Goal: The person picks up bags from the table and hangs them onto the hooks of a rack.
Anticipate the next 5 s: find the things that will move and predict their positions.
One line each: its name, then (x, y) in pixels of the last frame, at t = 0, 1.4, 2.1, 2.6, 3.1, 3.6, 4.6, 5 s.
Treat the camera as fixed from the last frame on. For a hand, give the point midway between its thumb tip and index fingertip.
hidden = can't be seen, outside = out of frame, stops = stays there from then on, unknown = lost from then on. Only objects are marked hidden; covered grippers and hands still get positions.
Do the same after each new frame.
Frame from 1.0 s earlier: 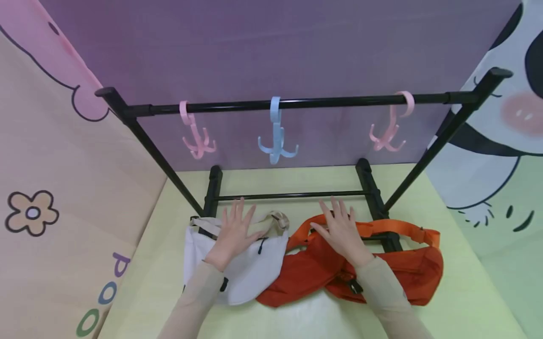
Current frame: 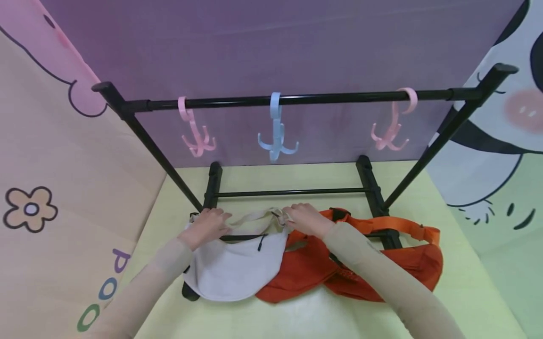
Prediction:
left hand: (232, 222) (226, 225) (219, 226) (217, 221) (213, 217) (217, 211) (216, 206) (223, 204)
right hand: (285, 218) (277, 218) (278, 214) (278, 211) (276, 206) (271, 208) (247, 205) (246, 198)

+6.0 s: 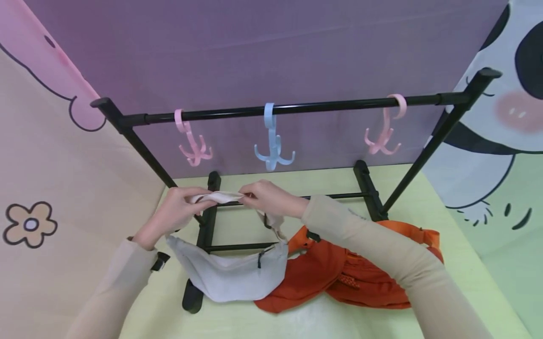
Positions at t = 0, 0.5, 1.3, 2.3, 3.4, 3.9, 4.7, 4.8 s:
white waist bag: (231, 277) (228, 257) (221, 228) stops
left hand: (216, 200) (198, 193) (178, 163) (179, 163) (183, 168) (186, 167) stops
right hand: (241, 202) (230, 187) (215, 147) (210, 143) (215, 151) (218, 157) stops

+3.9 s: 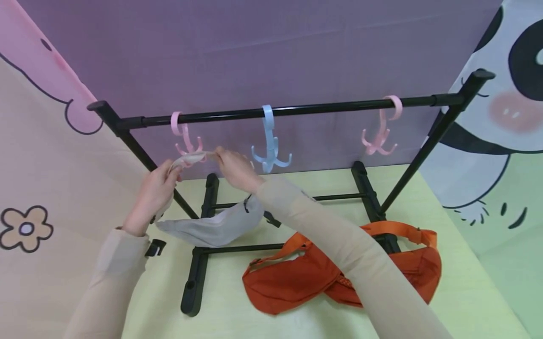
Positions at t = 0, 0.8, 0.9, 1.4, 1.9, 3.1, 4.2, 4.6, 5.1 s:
left hand: (183, 170) (183, 166) (183, 165) (182, 174) (208, 199) (269, 242) (274, 255) (274, 257) (278, 259)
right hand: (215, 159) (218, 160) (218, 160) (223, 173) (245, 197) (293, 222) (308, 227) stops

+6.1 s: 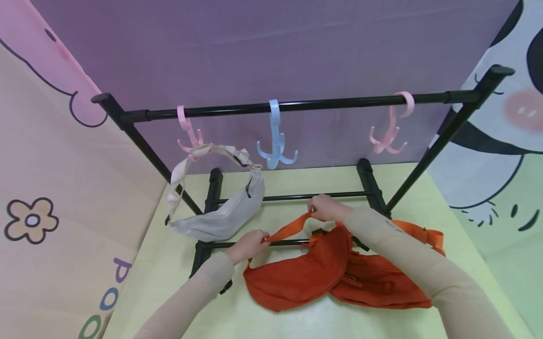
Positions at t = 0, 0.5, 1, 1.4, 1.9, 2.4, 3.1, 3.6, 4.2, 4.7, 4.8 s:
plain orange waist bag: (301, 276) (301, 275) (302, 275) (302, 275) (302, 274) (294, 271) (284, 247) (281, 236) (279, 232) (278, 227) (278, 227)
left hand: (272, 243) (267, 230) (268, 220) (269, 212) (268, 208) (267, 205) (259, 188) (259, 175) (259, 161) stops
right hand: (311, 214) (310, 208) (309, 200) (305, 201) (303, 198) (307, 192) (307, 172) (307, 155) (306, 141) (305, 136) (304, 136)

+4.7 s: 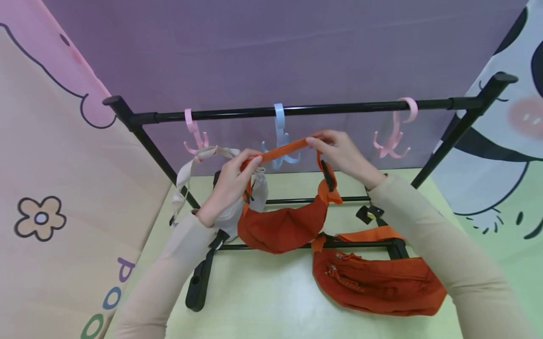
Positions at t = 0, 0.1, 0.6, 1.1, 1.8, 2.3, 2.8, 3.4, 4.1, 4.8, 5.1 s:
left hand: (264, 158) (264, 160) (263, 161) (261, 165) (261, 167) (263, 166) (264, 165) (262, 166) (266, 177) (299, 207) (312, 220)
right hand: (309, 139) (308, 140) (305, 145) (302, 147) (299, 148) (298, 148) (298, 148) (300, 152) (316, 156) (336, 182) (346, 198)

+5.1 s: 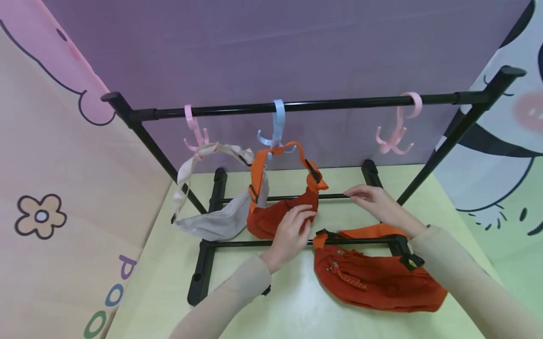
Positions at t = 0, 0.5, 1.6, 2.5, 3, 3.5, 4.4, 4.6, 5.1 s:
left hand: (314, 217) (320, 228) (338, 234) (337, 236) (333, 237) (330, 237) (330, 237) (328, 236) (324, 234)
right hand: (349, 195) (361, 212) (383, 231) (387, 232) (385, 231) (383, 228) (369, 227) (371, 225) (375, 217)

